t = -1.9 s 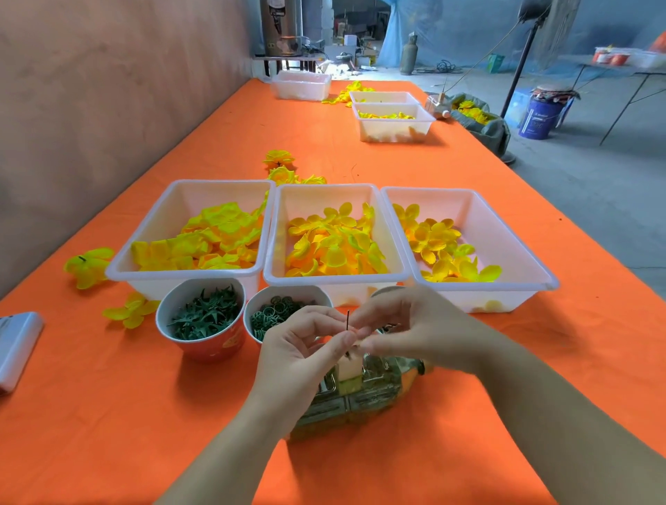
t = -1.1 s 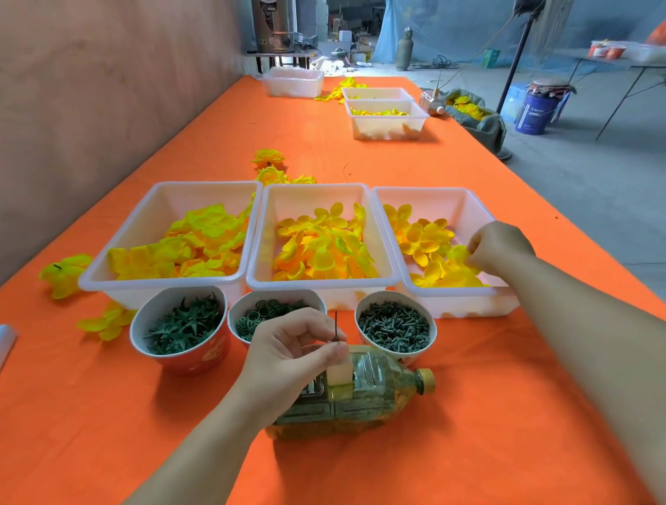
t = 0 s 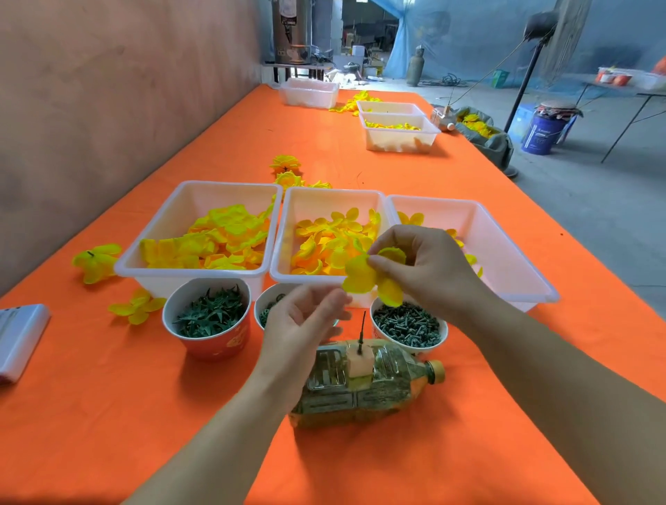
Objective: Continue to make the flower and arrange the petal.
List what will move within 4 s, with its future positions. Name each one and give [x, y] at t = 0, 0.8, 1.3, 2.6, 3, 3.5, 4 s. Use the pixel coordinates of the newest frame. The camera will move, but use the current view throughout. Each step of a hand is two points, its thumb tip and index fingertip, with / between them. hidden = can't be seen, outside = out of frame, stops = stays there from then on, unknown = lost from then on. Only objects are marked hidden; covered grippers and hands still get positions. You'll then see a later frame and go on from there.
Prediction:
small yellow fabric petal: [375, 274] [373, 325] [362, 329] [356, 345] [358, 355] [363, 360] [354, 355]
left hand: [346, 297]/[350, 290] [353, 324]/[358, 308] [352, 320]/[352, 315] [358, 328]/[355, 334] [361, 336]/[357, 341] [364, 337]/[363, 338] [330, 311]/[335, 292]
right hand: [367, 258]/[370, 258] [380, 328]/[372, 319] [376, 314]/[368, 308] [370, 344]/[364, 334] [387, 359]/[365, 343] [375, 340]/[385, 339] [344, 340]/[349, 331]

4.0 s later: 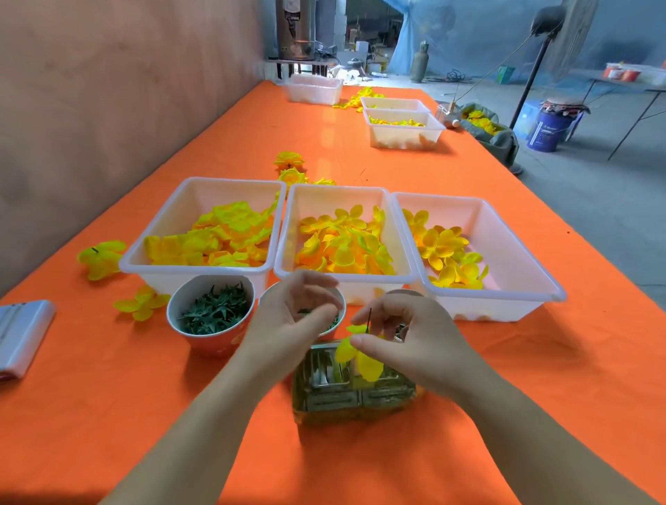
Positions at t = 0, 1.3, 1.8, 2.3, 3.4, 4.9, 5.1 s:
left hand: [336, 309]/[341, 290] [368, 304]/[371, 298] [366, 316]/[376, 315] [368, 325]/[368, 304] [359, 327]/[368, 328] [353, 339]/[365, 331] [368, 336]/[373, 329]
right hand: [350, 339]/[355, 330] [347, 336]/[368, 345] [356, 339]/[369, 346] [352, 335]/[366, 346] [364, 332]/[374, 337] [359, 342]/[365, 339] [361, 340]/[362, 339]

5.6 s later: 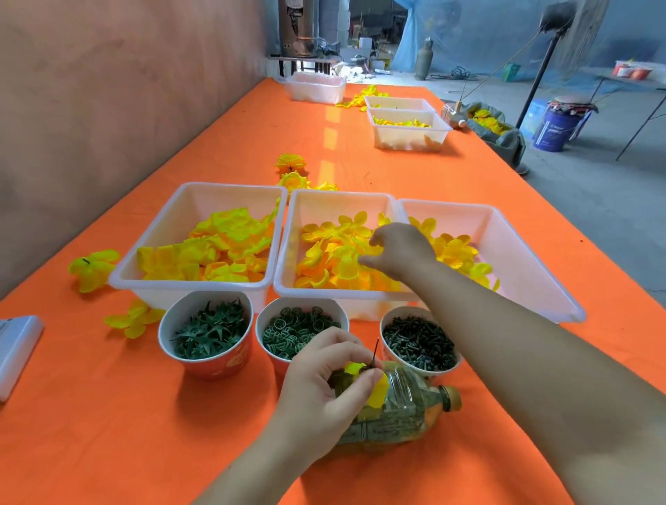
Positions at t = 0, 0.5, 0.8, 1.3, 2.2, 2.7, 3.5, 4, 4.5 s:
small yellow fabric petal: [373, 383] [373, 391] [374, 395] [376, 405] [376, 405] [376, 405] hidden hidden hidden
green plastic ring: [367, 371] [367, 376] [367, 379] [372, 385] hidden hidden hidden hidden hidden
round-lobed yellow fabric petal: hidden [355, 251] [382, 234] [371, 275] [379, 350] [380, 360] [377, 372] [374, 372] [369, 373]
left hand: [376, 369]/[381, 371] [373, 368]/[389, 372] [380, 370]/[390, 363] [378, 262]/[356, 239] [386, 347]/[371, 309] [389, 333]/[356, 291] [377, 361]/[379, 357] [370, 332]/[337, 376] [361, 351]/[349, 333]
right hand: [360, 259]/[373, 246] [363, 250]/[374, 263] [387, 230]/[382, 231] [386, 281]/[366, 268] [376, 328]/[373, 340] [371, 338]/[363, 340] [368, 356]/[360, 367] [369, 348]/[363, 364] [367, 347]/[375, 372]

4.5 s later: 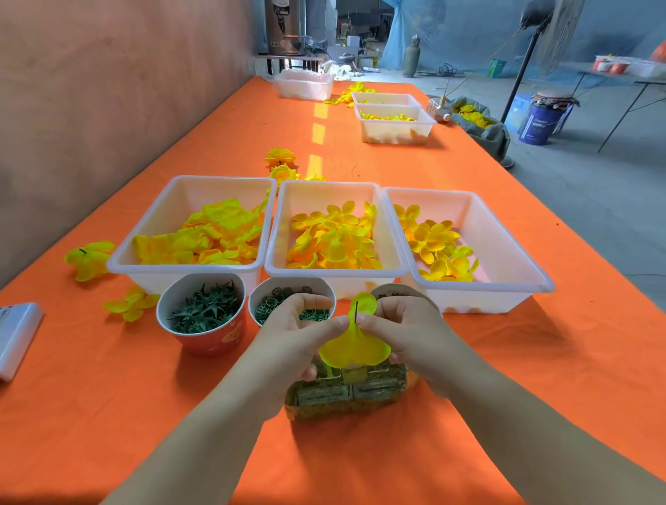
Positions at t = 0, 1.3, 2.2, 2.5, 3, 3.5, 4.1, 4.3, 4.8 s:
round-lobed yellow fabric petal: [354, 335] [361, 339] [353, 328] [348, 335] [355, 359] stops
round-lobed yellow fabric petal: hidden hidden [333, 235] [351, 219] [345, 223] [375, 270] [361, 301] [360, 310] [361, 313]
left hand: [346, 316]/[335, 302] [366, 323]/[361, 325] [357, 323]/[363, 323] [359, 327]/[359, 313] [322, 181]/[331, 203] [373, 271]/[363, 227] [359, 272]/[339, 271] [369, 308]/[352, 283] [357, 302]/[353, 280]
right hand: [352, 314]/[360, 336] [355, 323]/[369, 314] [338, 230]/[332, 228] [363, 213]/[356, 213] [359, 227]/[341, 209] [389, 232]/[365, 283] [369, 294]/[355, 295] [359, 298]/[350, 301] [359, 299]/[355, 306]

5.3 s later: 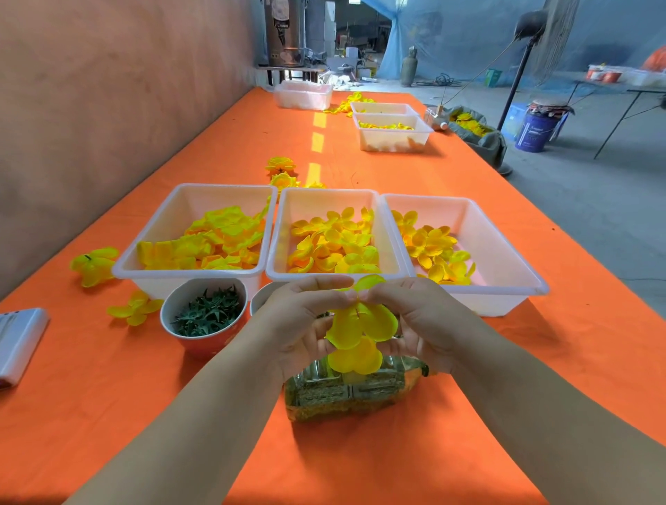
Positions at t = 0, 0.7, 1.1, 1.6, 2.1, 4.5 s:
round-lobed yellow fabric petal: [361, 312] [354, 329] [354, 336] [352, 338] [355, 343] [348, 350]
left hand: [357, 305]/[357, 284] [351, 307]/[336, 278] [353, 315]/[343, 283] [333, 300]/[341, 299] [356, 328]/[355, 328] [184, 244]/[195, 239]
right hand: [353, 294]/[350, 305] [357, 318]/[356, 327] [358, 327]/[355, 334] [355, 331]/[350, 340] [360, 318]/[364, 339] [346, 336]/[350, 339]

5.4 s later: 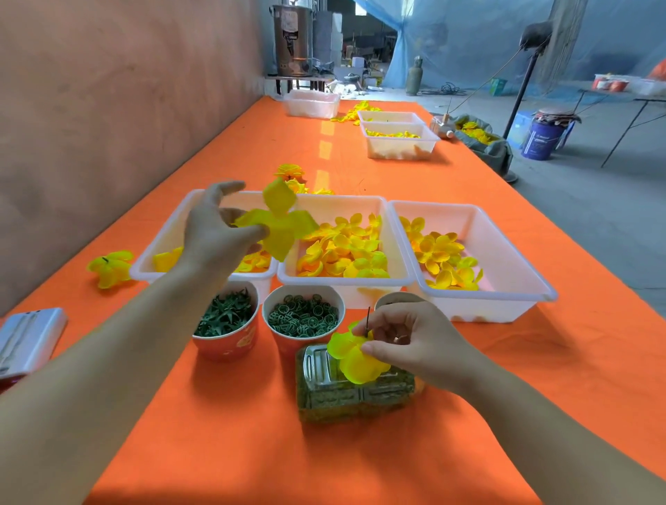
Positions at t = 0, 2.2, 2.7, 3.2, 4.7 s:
pointed yellow fabric petal: [277, 221] hidden hidden [363, 318] [376, 323]
right hand: [361, 347]/[355, 335] [358, 332]/[361, 336] [358, 332]/[362, 337] [360, 332]/[367, 341] [366, 341]/[361, 343]

